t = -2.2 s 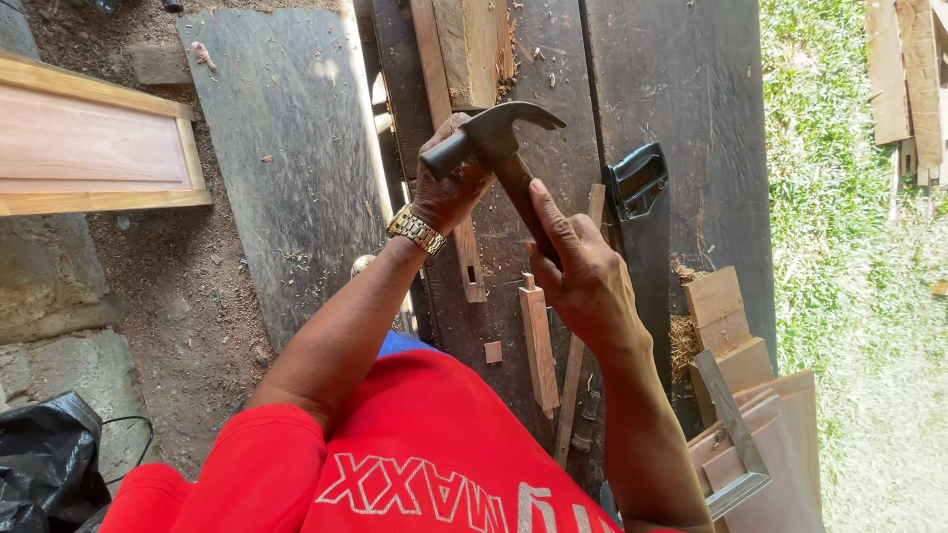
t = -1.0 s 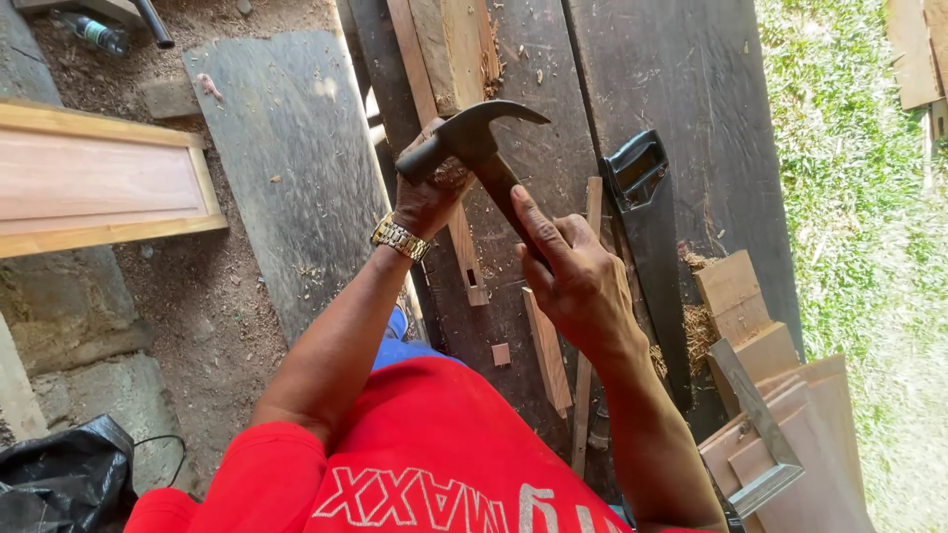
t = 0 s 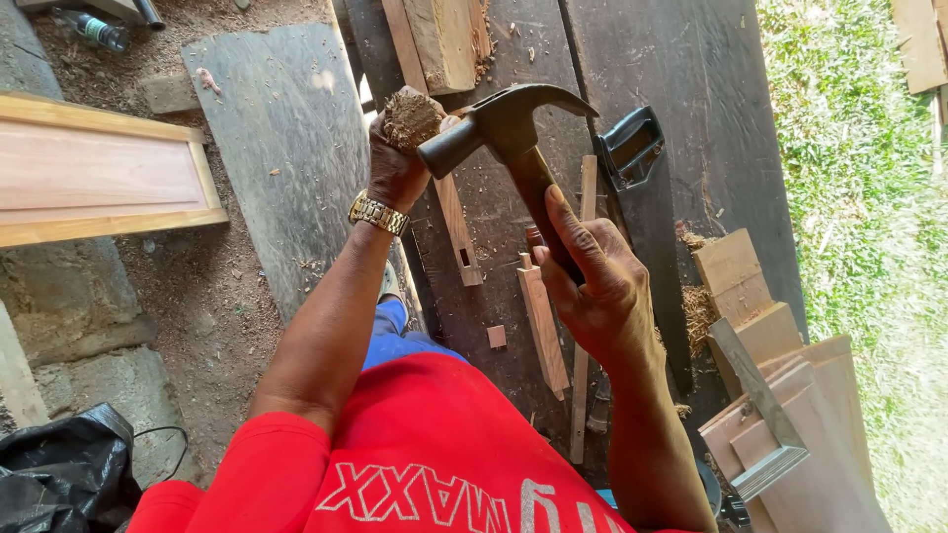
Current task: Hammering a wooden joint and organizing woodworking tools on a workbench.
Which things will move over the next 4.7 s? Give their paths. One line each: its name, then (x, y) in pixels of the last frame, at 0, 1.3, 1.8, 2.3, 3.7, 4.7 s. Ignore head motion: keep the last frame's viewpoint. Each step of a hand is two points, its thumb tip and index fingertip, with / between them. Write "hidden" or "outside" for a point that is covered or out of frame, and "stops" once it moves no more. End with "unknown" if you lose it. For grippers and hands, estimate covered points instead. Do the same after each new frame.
claw hammer with dark handle: (530, 172) (496, 176) (513, 173) (507, 169) (506, 173) (483, 188)
chisel with frayed wooden handle: (413, 120) (448, 169) (418, 127) (439, 161) (446, 174) (444, 186)
left hand: (450, 122)/(443, 115) (481, 152)/(462, 132) (444, 140)/(435, 113) (466, 164)/(441, 124) (478, 175)/(461, 142) (483, 173)/(460, 144)
right hand: (537, 252)/(550, 190) (521, 254)/(522, 192) (531, 252)/(537, 191) (528, 252)/(539, 190) (527, 253)/(535, 195) (515, 262)/(509, 202)

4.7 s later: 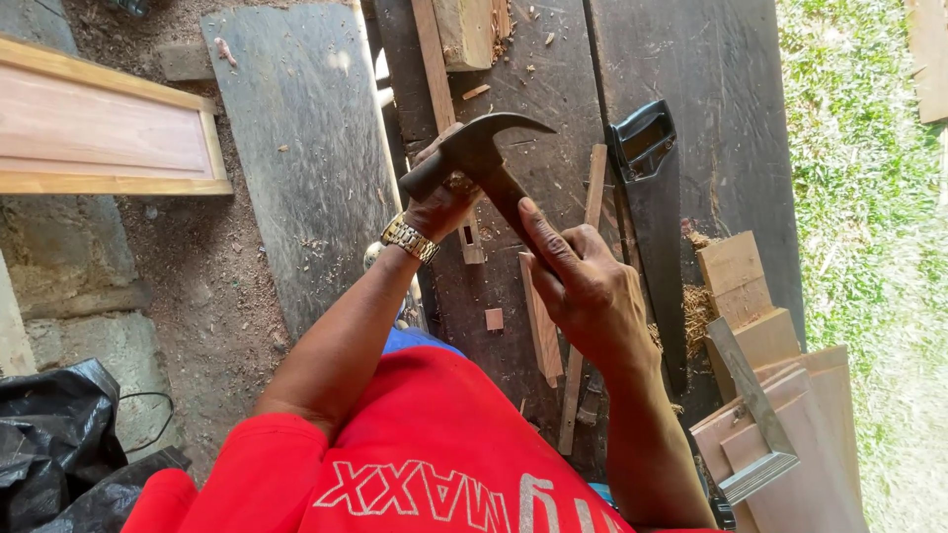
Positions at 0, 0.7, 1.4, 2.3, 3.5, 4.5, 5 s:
claw hammer with dark handle: (501, 188) (519, 181) (528, 178) (520, 193) (534, 184) (506, 204) (527, 206)
chisel with frayed wooden handle: (459, 184) (438, 141) (455, 175) (460, 189) (456, 172) (460, 198) (441, 139)
left hand: (499, 173)/(478, 142) (480, 172)/(466, 143) (484, 181)/(472, 152) (491, 186)/(488, 165) (493, 179)/(480, 154) (496, 190)/(483, 161) (477, 157)/(467, 136)
right hand: (528, 264)/(526, 204) (541, 260)/(547, 200) (547, 261)/(563, 200) (540, 260)/(555, 215) (553, 263)/(565, 203) (539, 276)/(533, 221) (551, 281)/(558, 222)

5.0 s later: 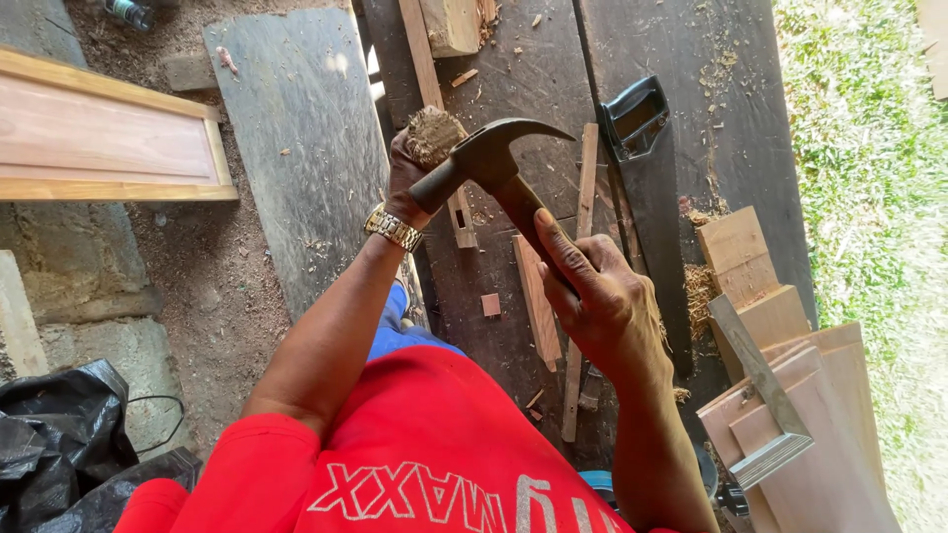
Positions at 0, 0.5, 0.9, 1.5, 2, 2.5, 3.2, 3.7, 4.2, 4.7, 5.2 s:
claw hammer with dark handle: (515, 197) (528, 195) (524, 194) (527, 200) (492, 211) (488, 232) (584, 263) (602, 311) (589, 288) (586, 280) (586, 273)
chisel with frayed wooden handle: (434, 136) (444, 150) (449, 162) (463, 193) (457, 205) (468, 210) (486, 227) (431, 26) (444, 49) (439, 49) (438, 40)
left hand: (470, 153)/(459, 133) (485, 178)/(466, 148) (485, 186)/(462, 149) (489, 195)/(474, 161) (502, 192)/(487, 173) (501, 198)/(485, 185) (500, 250)/(498, 212) (448, 68)/(445, 31) (479, 72)/(463, 52) (472, 72)/(457, 57) (467, 64)/(456, 48)
right hand: (542, 273)/(545, 212) (548, 270)/(555, 209) (546, 270)/(552, 210) (547, 272)/(558, 218) (531, 281)/(521, 227) (522, 291)/(510, 242) (542, 304)/(573, 280) (562, 313)/(584, 313) (546, 305)/(567, 301) (542, 300)/(563, 295) (542, 300)/(563, 291)

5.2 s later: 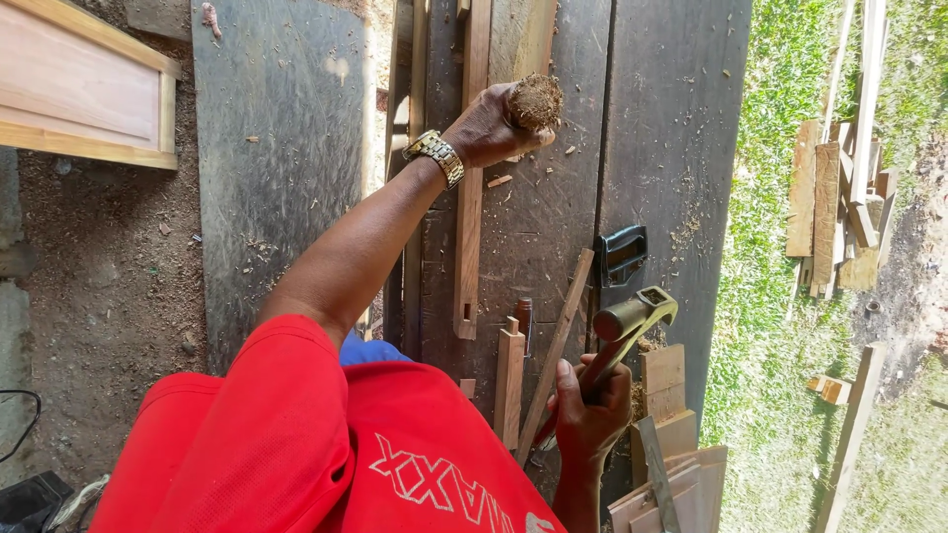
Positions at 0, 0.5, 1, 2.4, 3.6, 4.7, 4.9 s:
claw hammer with dark handle: (610, 352) (619, 335) (662, 191) (590, 191) (572, 178) (602, 186) (603, 183)
chisel with frayed wooden handle: (533, 104) (533, 109) (530, 109) (532, 104) (530, 142) (539, 101) (540, 104)
left hand: (554, 136)/(544, 115) (552, 138)/(541, 122) (550, 139)/(539, 123) (557, 129)/(549, 127) (555, 156)/(552, 134) (559, 124)/(549, 119) (558, 134)/(553, 123)
right hand: (564, 365)/(585, 362) (575, 351)/(599, 344) (608, 252)/(676, 210) (562, 246)/(613, 187) (554, 238)/(602, 174) (569, 247)/(629, 187) (572, 245)/(630, 185)

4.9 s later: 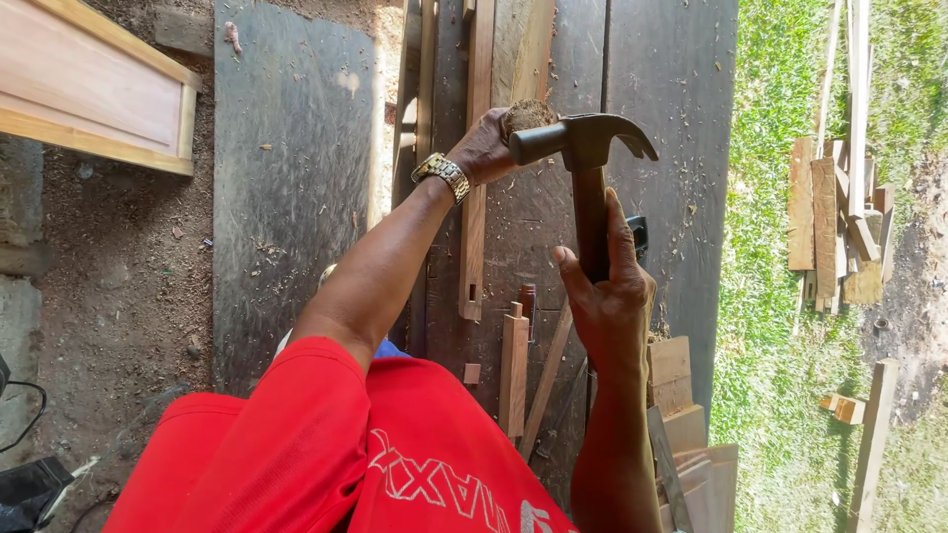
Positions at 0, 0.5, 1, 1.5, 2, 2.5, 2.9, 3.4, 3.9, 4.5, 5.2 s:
claw hammer with dark handle: (588, 191) (568, 170) (572, 186) (581, 187) (587, 184) (552, 189) (567, 191) (570, 194) (597, 197) (547, 209) (575, 209)
chisel with frayed wooden handle: (527, 121) (526, 150) (528, 120) (522, 126) (512, 157) (514, 167) (512, 127) (515, 155) (510, 171) (507, 187) (511, 171)
left hand: (545, 149)/(540, 139) (544, 167)/(540, 150) (543, 153)/(534, 140) (537, 164)/(524, 147) (532, 179)/(524, 160) (535, 180)/(534, 163) (534, 161)/(525, 147) (532, 183)/(526, 161) (530, 193)/(524, 175) stops
right hand: (560, 251)/(613, 193) (564, 221)/(611, 162) (552, 243)/(597, 184) (556, 246)/(606, 190) (559, 246)/(616, 185) (542, 245)/(581, 185) (549, 248)/(594, 189) (549, 251)/(595, 192) (564, 251)/(624, 195) (539, 261)/(575, 204) (554, 264)/(600, 207)

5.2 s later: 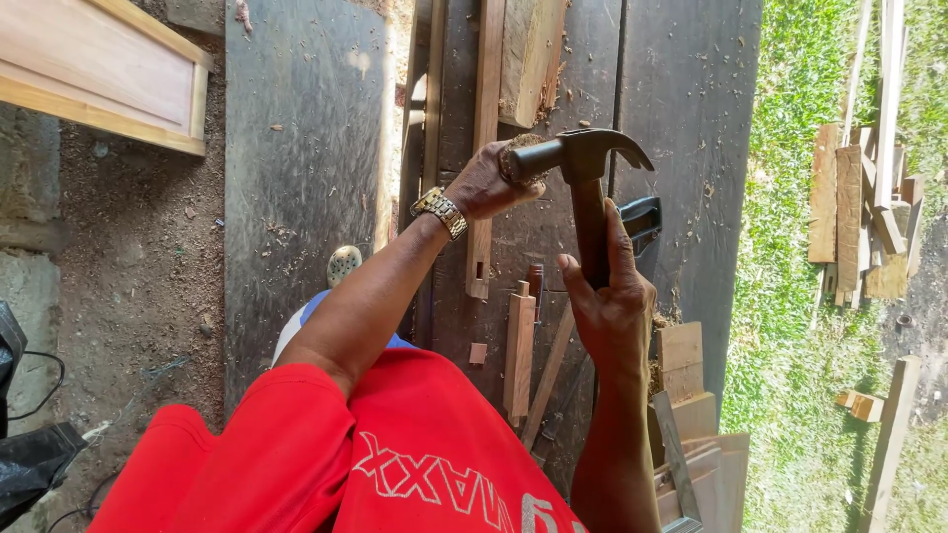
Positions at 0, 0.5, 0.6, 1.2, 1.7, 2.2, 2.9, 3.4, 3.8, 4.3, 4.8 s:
claw hammer with dark handle: (587, 201) (645, 202) (683, 205) (586, 200) (576, 205) (589, 200) (681, 197) (562, 200) (577, 206) (587, 202) (594, 200)
chisel with frayed wooden handle: (521, 161) (524, 165) (525, 167) (524, 171) (525, 145) (523, 162) (525, 168) (519, 176) (524, 130) (530, 157) (525, 153)
left hand: (544, 190)/(534, 167) (540, 194)/(536, 169) (541, 193)/(533, 178) (539, 199)/(534, 170) (546, 178)/(543, 156) (543, 192)/(537, 163) (540, 193)/(534, 179) (541, 198)/(541, 172) (547, 158)/(545, 147) (546, 186)/(540, 163) (542, 185)/(525, 168)
right hand: (563, 258)/(613, 200) (597, 250)/(670, 204) (605, 245)/(685, 207) (556, 253)/(605, 195) (558, 259)/(600, 201) (567, 257)/(613, 200) (601, 242)/(680, 200) (550, 258)/(591, 199) (557, 262)/(607, 202) (564, 260)/(615, 200) (569, 259)/(622, 200)

